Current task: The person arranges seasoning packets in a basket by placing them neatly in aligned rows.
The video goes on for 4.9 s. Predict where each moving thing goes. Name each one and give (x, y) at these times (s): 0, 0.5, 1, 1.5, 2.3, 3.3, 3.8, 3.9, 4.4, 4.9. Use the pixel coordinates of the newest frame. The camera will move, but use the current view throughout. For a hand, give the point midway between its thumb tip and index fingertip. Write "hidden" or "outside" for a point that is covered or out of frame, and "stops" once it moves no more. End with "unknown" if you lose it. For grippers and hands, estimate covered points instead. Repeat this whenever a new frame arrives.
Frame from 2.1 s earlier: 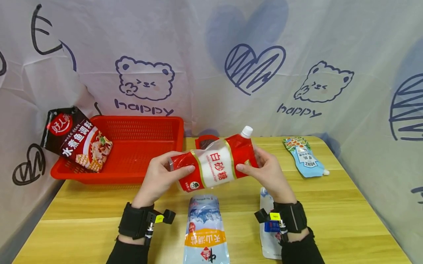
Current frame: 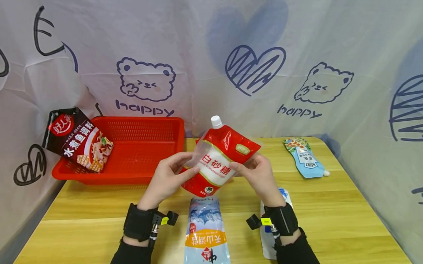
red and white sugar pouch with spout: (217, 161) (216, 160) (214, 155) (215, 155) (208, 168) (201, 158) (201, 171) (200, 176) (199, 183) (184, 169)
left hand: (197, 162) (196, 160) (194, 157) (196, 158) (197, 158) (187, 151) (177, 149) (179, 154) (186, 164) (172, 151)
right hand: (231, 155) (229, 153) (222, 154) (220, 160) (216, 169) (213, 165) (215, 173) (214, 177) (211, 181) (205, 163)

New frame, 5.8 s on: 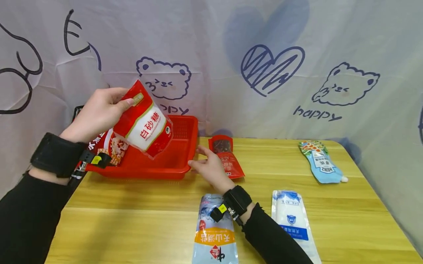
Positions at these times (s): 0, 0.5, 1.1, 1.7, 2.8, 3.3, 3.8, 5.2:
red and white sugar pouch with spout: (143, 122) (130, 126) (121, 134) stops
left hand: (138, 98) (130, 105) (119, 114) (118, 115) (158, 144) (178, 169) stops
right hand: (193, 152) (191, 153) (191, 153) (191, 154) (191, 154) (191, 153) (197, 152) (221, 165)

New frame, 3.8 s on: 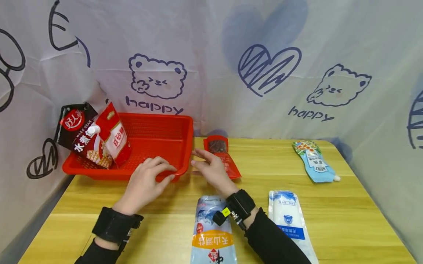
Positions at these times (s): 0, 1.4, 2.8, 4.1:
red dried chili packet: (221, 155) (216, 157) (237, 146) (220, 164)
left hand: (175, 172) (176, 172) (179, 171) (207, 152)
right hand: (193, 153) (217, 166) (244, 150) (235, 167)

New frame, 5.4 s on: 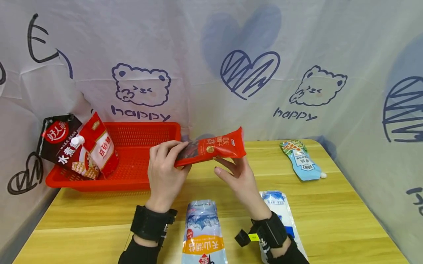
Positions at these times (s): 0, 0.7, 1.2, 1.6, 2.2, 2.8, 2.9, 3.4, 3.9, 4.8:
red dried chili packet: (211, 148) (229, 154) (229, 158) (228, 161) (219, 154) (210, 148) (208, 150) (206, 165) (203, 180) (179, 154)
left hand: (189, 151) (208, 159) (209, 160) (211, 166) (207, 165) (202, 158) (200, 156) (188, 154) (191, 167) (163, 144)
right hand: (220, 155) (232, 149) (234, 153) (232, 157) (224, 156) (216, 162) (217, 164) (216, 173) (217, 181) (209, 161)

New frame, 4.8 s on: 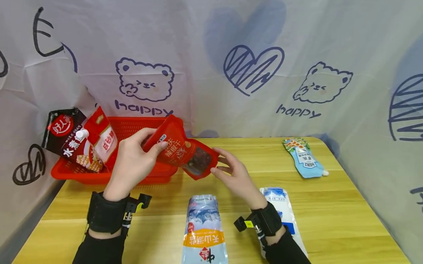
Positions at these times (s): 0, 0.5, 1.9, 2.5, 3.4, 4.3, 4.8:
red dried chili packet: (181, 149) (144, 125) (123, 146) (123, 147) (115, 139) stops
left hand: (166, 139) (130, 117) (120, 126) (118, 122) (154, 142) (172, 171) (173, 171)
right hand: (211, 157) (189, 153) (176, 155) (176, 156) (177, 157) (203, 151) (261, 133)

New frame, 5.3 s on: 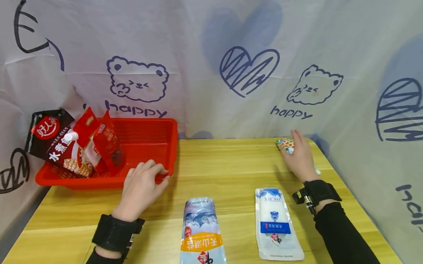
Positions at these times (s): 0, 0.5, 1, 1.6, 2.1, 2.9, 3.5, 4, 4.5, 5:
light blue Heinz sauce pouch: (287, 147) (291, 153) (291, 155) (292, 158) (297, 155) (277, 161) (225, 164) (216, 166) (211, 170) (206, 174)
left hand: (168, 174) (168, 174) (168, 174) (168, 174) (168, 174) (169, 174) (168, 173) (170, 170) (183, 158) (186, 159)
right hand: (282, 138) (287, 149) (285, 152) (285, 155) (282, 148) (249, 149) (216, 161) (208, 166) (203, 172) (198, 176)

